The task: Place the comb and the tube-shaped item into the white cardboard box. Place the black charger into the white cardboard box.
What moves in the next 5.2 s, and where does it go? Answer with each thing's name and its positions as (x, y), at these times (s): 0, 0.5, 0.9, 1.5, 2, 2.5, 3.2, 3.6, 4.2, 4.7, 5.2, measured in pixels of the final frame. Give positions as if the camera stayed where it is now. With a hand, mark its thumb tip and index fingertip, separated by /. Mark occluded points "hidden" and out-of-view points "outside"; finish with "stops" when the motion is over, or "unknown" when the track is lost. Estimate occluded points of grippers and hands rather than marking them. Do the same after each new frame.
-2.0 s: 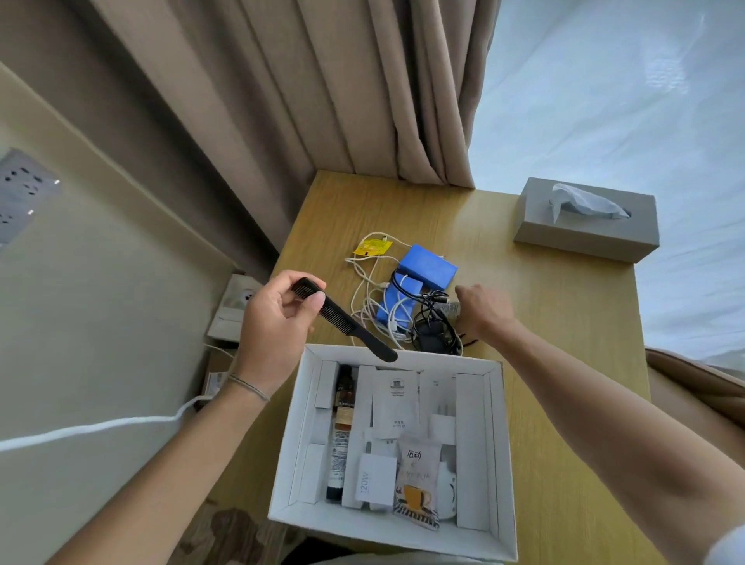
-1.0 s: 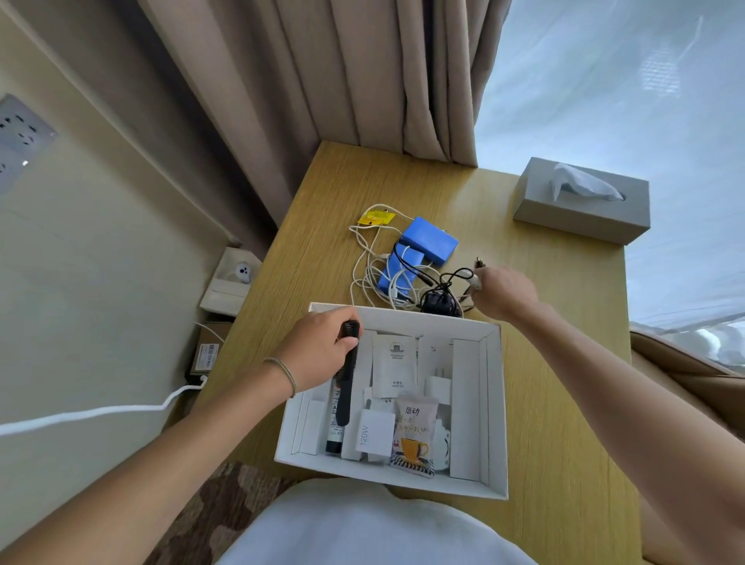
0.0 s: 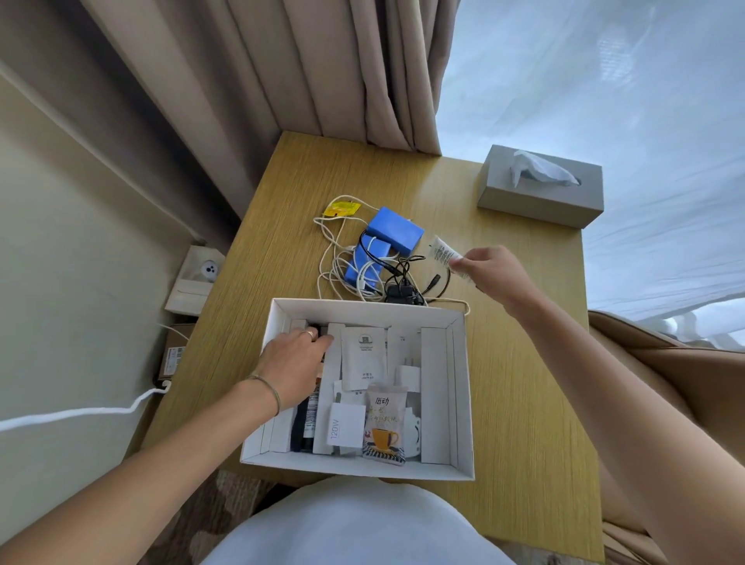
black comb: (303, 410) (303, 385) stops
white tube with black cap: (448, 256) (389, 321) (373, 359) (377, 370) stops
black charger with cord: (400, 292) (400, 292) (400, 292) (400, 292) (400, 292) (405, 303) (420, 261) (422, 235) (370, 237) (362, 279) (369, 360)
left hand: (313, 359)/(331, 332) (317, 349)/(330, 334) (315, 352)/(330, 338) (336, 304)/(351, 290) (384, 282)/(401, 280) (389, 291)/(413, 286) (421, 278)/(410, 252) (424, 233)/(409, 256) (368, 255)/(367, 265) (355, 303)/(338, 288) (346, 375)/(362, 338)
right hand: (451, 262)/(454, 275) (378, 329)/(378, 317) (363, 363)/(368, 361) (389, 305)/(381, 311) (446, 259)/(435, 259) (469, 271)/(458, 269) (474, 269)/(463, 268) (444, 259)/(441, 221) (390, 277)/(395, 286) (387, 307)/(386, 316) (361, 353)/(371, 319)

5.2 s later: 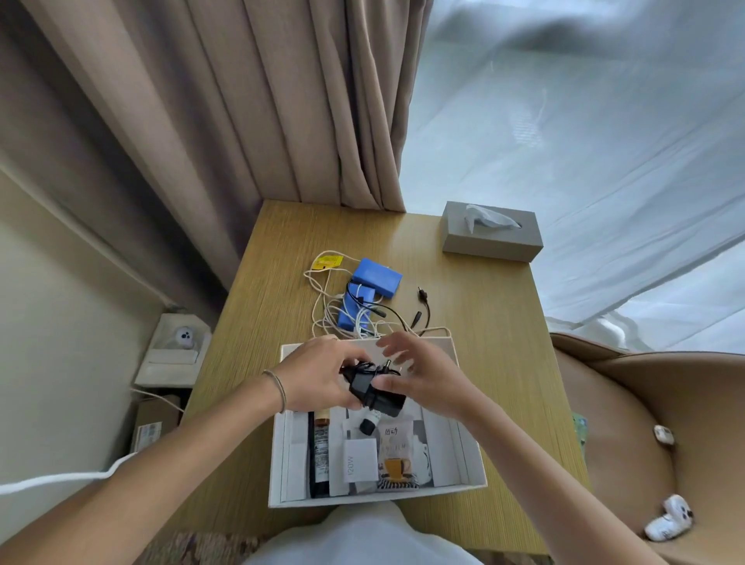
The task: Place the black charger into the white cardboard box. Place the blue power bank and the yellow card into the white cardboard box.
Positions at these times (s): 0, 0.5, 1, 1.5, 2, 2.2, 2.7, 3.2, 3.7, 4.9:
black charger with cord: (377, 390) (407, 394) (404, 399) (404, 400) (405, 391) stops
blue power bank with black leads: (377, 277) (377, 277) (377, 277) (377, 277) (377, 277) (377, 277) (388, 280) (383, 260) (294, 264) (271, 289)
yellow tea packet: (327, 262) (327, 262) (327, 262) (327, 262) (327, 262) (327, 262) (327, 262) (327, 262) (327, 262) (337, 239)
left hand: (364, 402)/(372, 367) (295, 360)/(307, 340) (292, 364)/(300, 342) (324, 335)/(328, 320) (372, 299)/(374, 291) (375, 289)/(378, 280) (379, 289)/(388, 264) (380, 275)/(386, 244) (318, 272)/(285, 257) (296, 289)/(265, 281)
right hand: (374, 380)/(378, 350) (399, 386)/(414, 384) (399, 388)/(416, 385) (411, 369)/(412, 371) (436, 309)/(425, 308) (429, 296)/(417, 295) (427, 296)/(417, 296) (425, 292)/(417, 291) (373, 257)/(361, 257) (349, 250)/(336, 240)

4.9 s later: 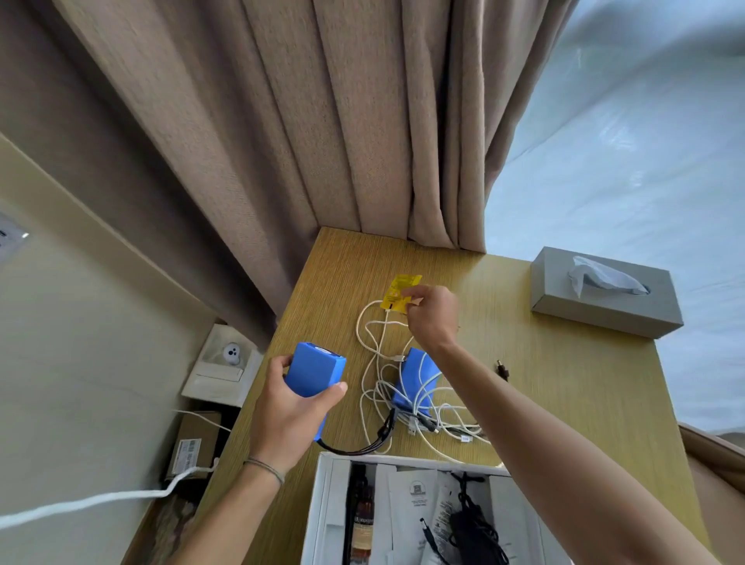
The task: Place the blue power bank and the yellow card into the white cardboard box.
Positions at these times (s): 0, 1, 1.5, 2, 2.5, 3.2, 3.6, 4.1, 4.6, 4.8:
blue power bank with black leads: (314, 375) (302, 456) (293, 492) (337, 512) outside outside outside outside stops
yellow tea packet: (402, 294) (456, 470) (397, 502) stops
left hand: (345, 387)/(309, 364) (330, 492)/(293, 470) (319, 542)/(286, 510) outside/(319, 538) outside/(378, 555) outside/(370, 556) outside/(360, 556) (416, 501)/(426, 479) (418, 400)/(427, 387) (398, 382)/(409, 376)
right hand: (416, 312)/(400, 296) (470, 461)/(479, 491) (429, 501)/(421, 508) (409, 532)/(386, 539) (437, 542)/(418, 564) outside outside (490, 505)/(486, 522) (529, 411)/(517, 413) (515, 404)/(502, 406)

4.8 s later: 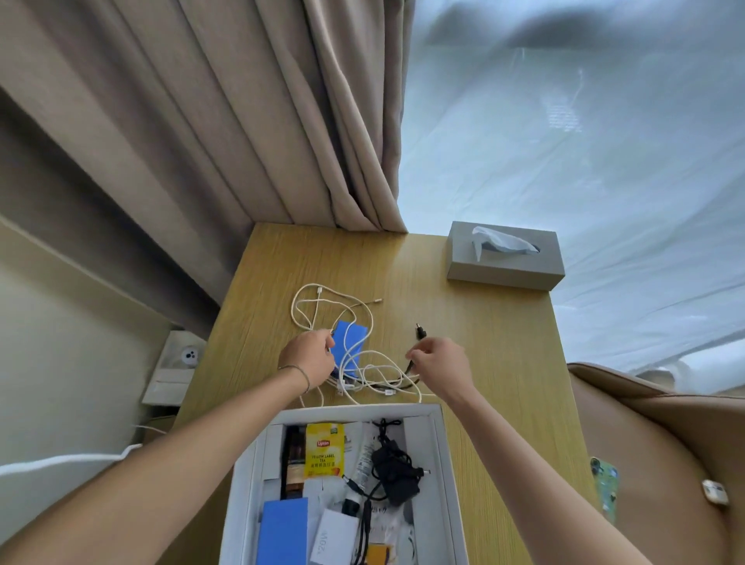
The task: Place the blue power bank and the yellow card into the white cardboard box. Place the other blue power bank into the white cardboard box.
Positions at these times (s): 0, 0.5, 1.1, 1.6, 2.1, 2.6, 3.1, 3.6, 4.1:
blue power bank with white label: (348, 347) (350, 346) (348, 348) (335, 362) (331, 364) (322, 317) (269, 356) (231, 340) (224, 375)
left hand: (321, 350)/(332, 344) (365, 349)/(336, 328) (365, 340)/(344, 325) (328, 351)/(325, 339) (310, 373)/(323, 351) (299, 351)/(303, 342) (270, 333)/(273, 333) (197, 329)/(215, 319) (196, 358)/(224, 342)
right hand: (414, 352)/(406, 356) (407, 359)/(400, 366) (417, 364)/(403, 367) (404, 365)/(387, 368) (397, 373)/(379, 378) (337, 312)/(344, 292) (274, 327)/(266, 309) (329, 334)/(319, 342) (323, 316)/(315, 336)

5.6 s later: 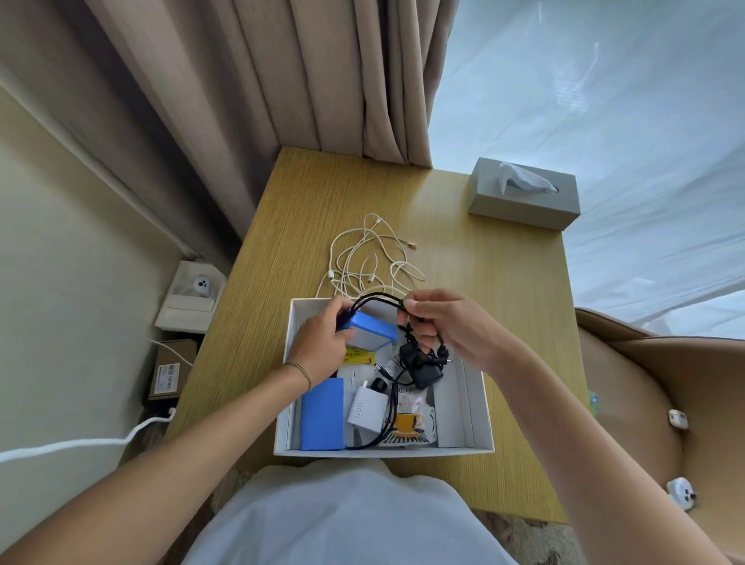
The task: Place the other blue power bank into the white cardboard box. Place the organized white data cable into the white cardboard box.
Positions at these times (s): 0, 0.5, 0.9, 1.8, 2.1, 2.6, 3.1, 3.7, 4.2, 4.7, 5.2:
thick white data cable: (375, 275) (375, 275) (375, 275) (409, 272) (424, 259) (355, 195) (305, 226) (351, 199) (320, 185) (244, 162) (335, 263)
left hand: (349, 331)/(357, 315) (327, 354)/(351, 355) (343, 345)/(362, 348) (402, 269)/(399, 281) (421, 249)/(418, 265) (316, 126)/(334, 129) (236, 118)/(231, 111) (365, 192)/(358, 220) (295, 111)/(337, 133) (210, 83)/(256, 97) (349, 195)/(347, 233)
right hand: (404, 307)/(401, 324) (390, 379)/(387, 384) (386, 383)/(380, 388) (446, 273)/(432, 263) (407, 284)/(434, 207) (394, 243)/(390, 246) (386, 223)/(383, 233) (350, 186)/(357, 200) (327, 220)/(320, 250) (369, 243)/(363, 251) (316, 301)/(318, 249)

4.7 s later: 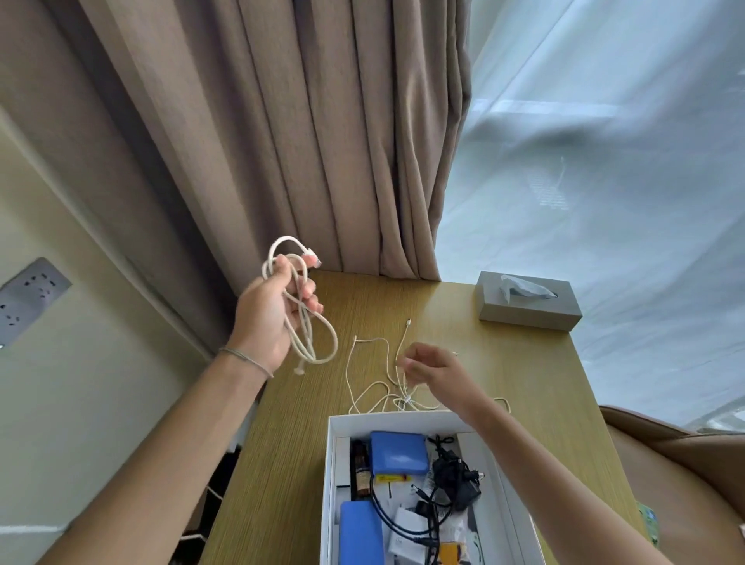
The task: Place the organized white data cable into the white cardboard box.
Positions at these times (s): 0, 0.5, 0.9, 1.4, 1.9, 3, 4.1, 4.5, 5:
thick white data cable: (302, 306) (375, 386) (413, 462) (412, 522) (426, 505) stops
thin white cable: (390, 390) (390, 390) (390, 390) (390, 390) (390, 390) (441, 379) (346, 317) (324, 365) (333, 366)
left hand: (286, 259)/(318, 266) (390, 333)/(389, 363) (415, 447)/(419, 445) (410, 531)/(382, 515) (408, 464)/(369, 475) (424, 376)/(422, 386) (248, 317)/(247, 324) (331, 320)/(342, 335) (339, 345)/(340, 359)
right hand: (401, 363)/(395, 370) (366, 426)/(361, 375) (423, 490)/(417, 482) (439, 550)/(426, 504) (437, 496)/(434, 452) (475, 376)/(459, 371) (442, 330)/(441, 347) (365, 352)/(368, 362) (363, 356)/(380, 369)

